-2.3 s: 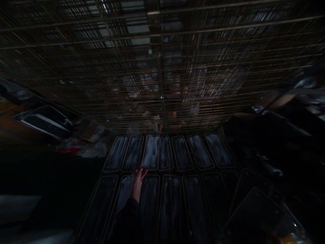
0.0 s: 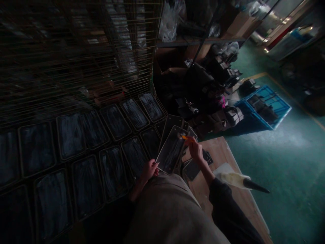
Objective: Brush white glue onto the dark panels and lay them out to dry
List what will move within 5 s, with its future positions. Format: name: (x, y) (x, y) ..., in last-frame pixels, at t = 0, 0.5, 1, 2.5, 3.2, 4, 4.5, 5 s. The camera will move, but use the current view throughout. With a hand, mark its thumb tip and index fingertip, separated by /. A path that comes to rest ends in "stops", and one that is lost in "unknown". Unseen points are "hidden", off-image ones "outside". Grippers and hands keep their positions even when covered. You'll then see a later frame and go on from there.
yellow-handled glue brush: (186, 138) (166, 164) (178, 140) (176, 170) (190, 139) (187, 150) (203, 150) (191, 148)
dark rounded rectangular panel: (172, 149) (171, 148) (171, 149) (173, 149) (173, 150) (174, 150) (178, 151) (172, 140)
left hand: (160, 162)/(157, 164) (159, 162)/(157, 165) (158, 164)/(157, 166) (158, 164)/(157, 166) (159, 164)/(158, 165) (160, 164)/(158, 165) (165, 163)/(165, 156) (153, 145)/(157, 140)
right hand: (188, 141)/(185, 140) (171, 170)/(167, 168) (184, 140)/(180, 140) (182, 168)/(179, 168) (194, 142)/(191, 139) (192, 153)/(188, 150) (199, 156)/(198, 151) (175, 156)/(178, 152)

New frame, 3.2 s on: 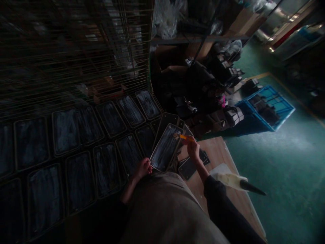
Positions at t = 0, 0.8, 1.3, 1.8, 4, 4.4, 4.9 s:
yellow-handled glue brush: (183, 138) (180, 148) (196, 149) (185, 146) (210, 169) (235, 192) (231, 181)
dark rounded rectangular panel: (166, 148) (167, 148) (171, 147) (170, 137) (91, 124) stops
dark rounded rectangular panel: (167, 125) (167, 125) (167, 125) hidden hidden (161, 135) (161, 136)
left hand: (152, 161)/(151, 163) (153, 162)/(151, 163) (156, 160)/(157, 153) (142, 142)/(146, 137) unknown
right hand: (187, 141)/(185, 138) (185, 151)/(182, 148) (192, 155)/(191, 150) (169, 154)/(172, 150) (203, 174)/(201, 168) (239, 195)/(235, 192) (232, 181)/(229, 180)

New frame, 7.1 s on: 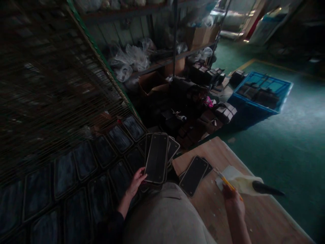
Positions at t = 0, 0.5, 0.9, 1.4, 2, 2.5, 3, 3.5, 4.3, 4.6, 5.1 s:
yellow-handled glue brush: hidden (164, 149) (158, 141) (157, 154) (153, 148) (149, 167) (148, 150) (146, 146) (143, 178) (150, 176) (155, 156)
dark rounded rectangular panel: (156, 158) (153, 158) (149, 159) stops
left hand: (148, 174)/(146, 168) (145, 174)/(143, 175) (143, 174)/(143, 177) (144, 174)/(143, 177) (144, 175)/(142, 177) (144, 175)/(142, 177) (143, 175)/(143, 176) stops

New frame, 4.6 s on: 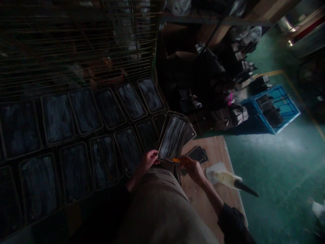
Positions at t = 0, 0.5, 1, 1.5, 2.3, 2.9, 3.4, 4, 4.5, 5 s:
yellow-handled glue brush: (175, 160) (184, 143) (196, 125) (192, 139) (190, 139) (190, 139) (196, 136) (185, 121) (176, 151) (180, 135)
dark rounded rectangular panel: (173, 138) (173, 139) (175, 140) (174, 134) (106, 94) (112, 104) stops
left hand: (160, 156)/(159, 153) (161, 156)/(160, 153) (163, 156)/(162, 152) (160, 141)/(162, 133) (96, 106)/(95, 100) (108, 121)/(105, 122) (146, 143)/(145, 142) (159, 151)/(157, 151) stops
right hand: (183, 160)/(179, 159) (189, 147)/(186, 145) (197, 132)/(194, 128) (185, 147)/(183, 142) (178, 145)/(181, 140) (178, 145)/(181, 140) (187, 147)/(184, 139) (185, 129)/(182, 124) (180, 160)/(175, 156) (185, 137)/(181, 135)

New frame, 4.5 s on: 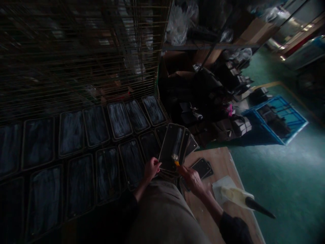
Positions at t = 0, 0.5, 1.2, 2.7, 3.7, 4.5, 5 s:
yellow-handled glue brush: (177, 163) (180, 146) (170, 162) (172, 132) (179, 162) (184, 133) (194, 147)
left hand: (161, 162)/(158, 163) (162, 162)/(160, 163) (160, 162)/(159, 162) (159, 163)/(161, 156) stops
right hand: (181, 172)/(177, 168) (185, 148)/(181, 146) (176, 168)/(171, 165) (175, 138)/(173, 135) (186, 163)/(183, 162) (185, 139)/(181, 135) (197, 160)/(195, 153)

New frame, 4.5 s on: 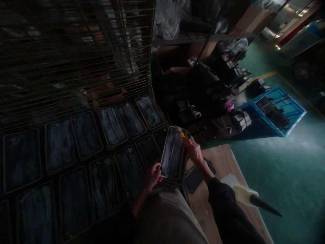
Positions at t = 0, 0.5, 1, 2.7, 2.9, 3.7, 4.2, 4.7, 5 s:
yellow-handled glue brush: (183, 136) (195, 152) (195, 158) (192, 157) (195, 158) (186, 144) (186, 144) (176, 182) (191, 173)
dark rounded rectangular panel: (173, 154) (174, 152) (174, 152) (133, 117) stops
left hand: (162, 171)/(160, 164) (161, 170)/(161, 163) (160, 167)/(162, 163) (130, 135)/(129, 135) (147, 158)/(145, 158) (160, 174)/(157, 173) (163, 172)/(158, 174) stops
right hand: (184, 143)/(181, 139) (199, 166)/(197, 158) (185, 166)/(184, 161) (181, 167)/(182, 159) (187, 169)/(183, 160) (186, 153)/(184, 148) (188, 154)/(185, 150) (181, 190)/(177, 187) (201, 179)/(196, 174)

